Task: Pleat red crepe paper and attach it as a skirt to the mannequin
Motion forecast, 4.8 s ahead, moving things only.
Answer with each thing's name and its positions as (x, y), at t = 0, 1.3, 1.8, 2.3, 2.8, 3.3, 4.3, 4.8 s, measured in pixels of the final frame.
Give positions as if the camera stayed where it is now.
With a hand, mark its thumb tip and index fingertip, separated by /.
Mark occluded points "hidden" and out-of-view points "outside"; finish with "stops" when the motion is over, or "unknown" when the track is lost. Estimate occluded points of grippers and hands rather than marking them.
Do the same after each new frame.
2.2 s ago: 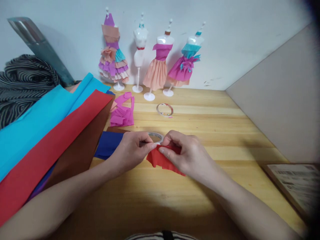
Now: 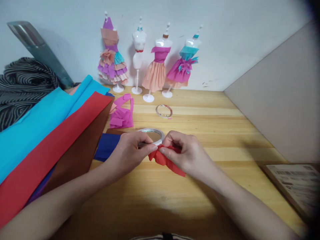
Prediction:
pleated red crepe paper strip: (164, 158) (164, 154) (165, 154) (164, 154) (164, 154) (165, 151) (162, 152) (165, 150)
right hand: (161, 149)/(169, 153) (165, 145)/(172, 150) (168, 146)/(167, 152) (164, 145)/(169, 150) (164, 144)/(173, 146) (162, 142)/(170, 140) (164, 145)/(166, 152) (166, 141)/(171, 145)

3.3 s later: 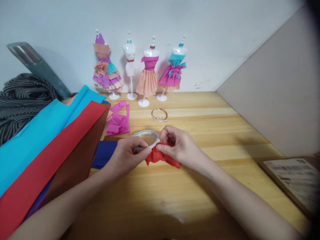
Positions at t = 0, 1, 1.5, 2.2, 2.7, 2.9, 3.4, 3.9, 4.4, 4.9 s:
pleated red crepe paper strip: (160, 155) (157, 156) (160, 154) (164, 157) (166, 157) (165, 156) (163, 160) (158, 162) (154, 167) (159, 159)
white tape roll: (146, 140) (145, 140) (146, 140) (147, 141) (152, 141) (151, 140) (153, 146) (150, 150) (151, 151) (151, 143)
left hand: (149, 148)/(147, 155) (150, 147)/(146, 153) (150, 148)/(147, 153) (150, 152)/(147, 159) (151, 151)/(145, 153) (149, 148)/(146, 151) (150, 151)/(148, 152) (136, 135)/(150, 140) (156, 156)/(147, 165) (152, 152)/(145, 163)
right hand: (157, 146)/(164, 143) (158, 149)/(161, 156) (161, 145)/(165, 149) (158, 147)/(168, 146) (167, 151)/(171, 146) (166, 150)/(168, 144) (165, 157)/(164, 154) (164, 156)/(167, 158) (159, 158)/(164, 161) (161, 152)/(152, 140)

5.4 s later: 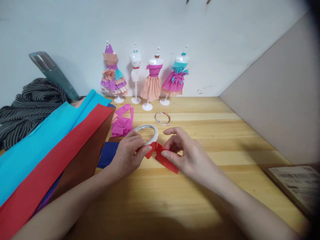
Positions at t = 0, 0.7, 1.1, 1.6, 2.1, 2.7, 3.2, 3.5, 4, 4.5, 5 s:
pleated red crepe paper strip: (161, 155) (162, 157) (160, 159) (161, 160) stops
white tape roll: (146, 135) (151, 138) (151, 139) (151, 139) (153, 140) (151, 141) (151, 140) (151, 141) (151, 142) stops
left hand: (151, 145)/(144, 155) (157, 150)/(148, 158) (157, 151)/(148, 158) (157, 151)/(147, 159) (158, 153)/(149, 159) (158, 154)/(150, 161) (156, 149)/(146, 160) (157, 151)/(146, 160) (157, 152)/(148, 160) (157, 152)/(148, 161) (159, 154)/(150, 162)
right hand: (163, 151)/(163, 137) (166, 152)/(167, 157) (159, 158)/(158, 163) (161, 151)/(161, 157) (161, 150)/(168, 157) (156, 150)/(172, 151) (164, 148)/(173, 148) (165, 154)/(169, 158) (166, 150)/(169, 155) (164, 154)/(165, 160) (164, 152)/(172, 155)

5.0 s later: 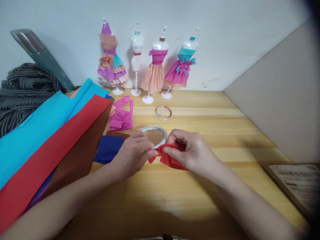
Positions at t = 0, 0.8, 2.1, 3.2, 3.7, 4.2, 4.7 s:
right hand: (165, 148)/(174, 151) (161, 147)/(173, 146) (166, 152)/(170, 156) (165, 154)/(169, 159) (167, 146)/(173, 150) (167, 144)/(173, 150) (165, 141)/(172, 145)

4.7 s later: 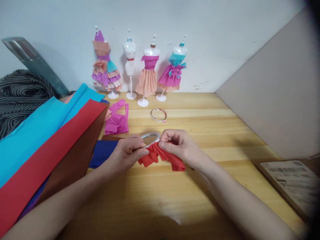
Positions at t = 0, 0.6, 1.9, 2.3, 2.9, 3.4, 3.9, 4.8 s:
pleated red crepe paper strip: (160, 154) (160, 155) (155, 148) (148, 142) (148, 142) (153, 151) (154, 152) (160, 155)
white tape roll: (148, 140) (149, 141) (141, 142) (141, 139) (140, 133) (144, 138) stops
left hand: (151, 149)/(144, 160) (151, 151)/(144, 161) (149, 144)/(145, 154) (144, 140)/(142, 151) (142, 138)/(136, 150) (147, 147)/(138, 158) (148, 149)/(138, 157) (148, 154)/(140, 159)
right hand: (158, 144)/(166, 148) (160, 144)/(167, 149) (172, 134)/(173, 135) (149, 147)/(152, 154) (146, 160)/(150, 163) (161, 137)/(156, 122) (161, 142)/(171, 140) (166, 150)/(175, 153)

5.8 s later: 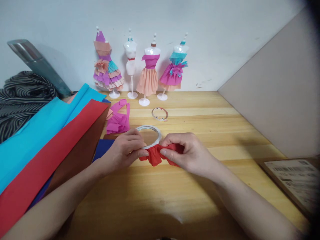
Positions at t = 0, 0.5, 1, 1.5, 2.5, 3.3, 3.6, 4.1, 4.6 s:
pleated red crepe paper strip: (158, 154) (158, 155) (160, 156) (161, 156) (162, 174) (157, 185) (159, 182) (168, 178) (172, 183)
white tape roll: (148, 137) (149, 137) (149, 138) (150, 139) (155, 155) (155, 163) (153, 157) (149, 148) (147, 151)
left hand: (151, 153)/(144, 158) (153, 156)/(146, 159) (153, 157)/(146, 159) (154, 158)/(146, 161) (148, 187)/(143, 172) (162, 170)/(138, 173) (160, 166)/(138, 167) (162, 168)/(141, 165) (164, 174)/(139, 167)
right hand: (160, 150)/(165, 156) (163, 149)/(171, 152) (163, 147)/(167, 151) (161, 147)/(169, 151) (163, 168)/(166, 158) (154, 175)/(159, 170) (153, 174)/(157, 165) (158, 173)/(147, 139) (163, 165)/(161, 144)

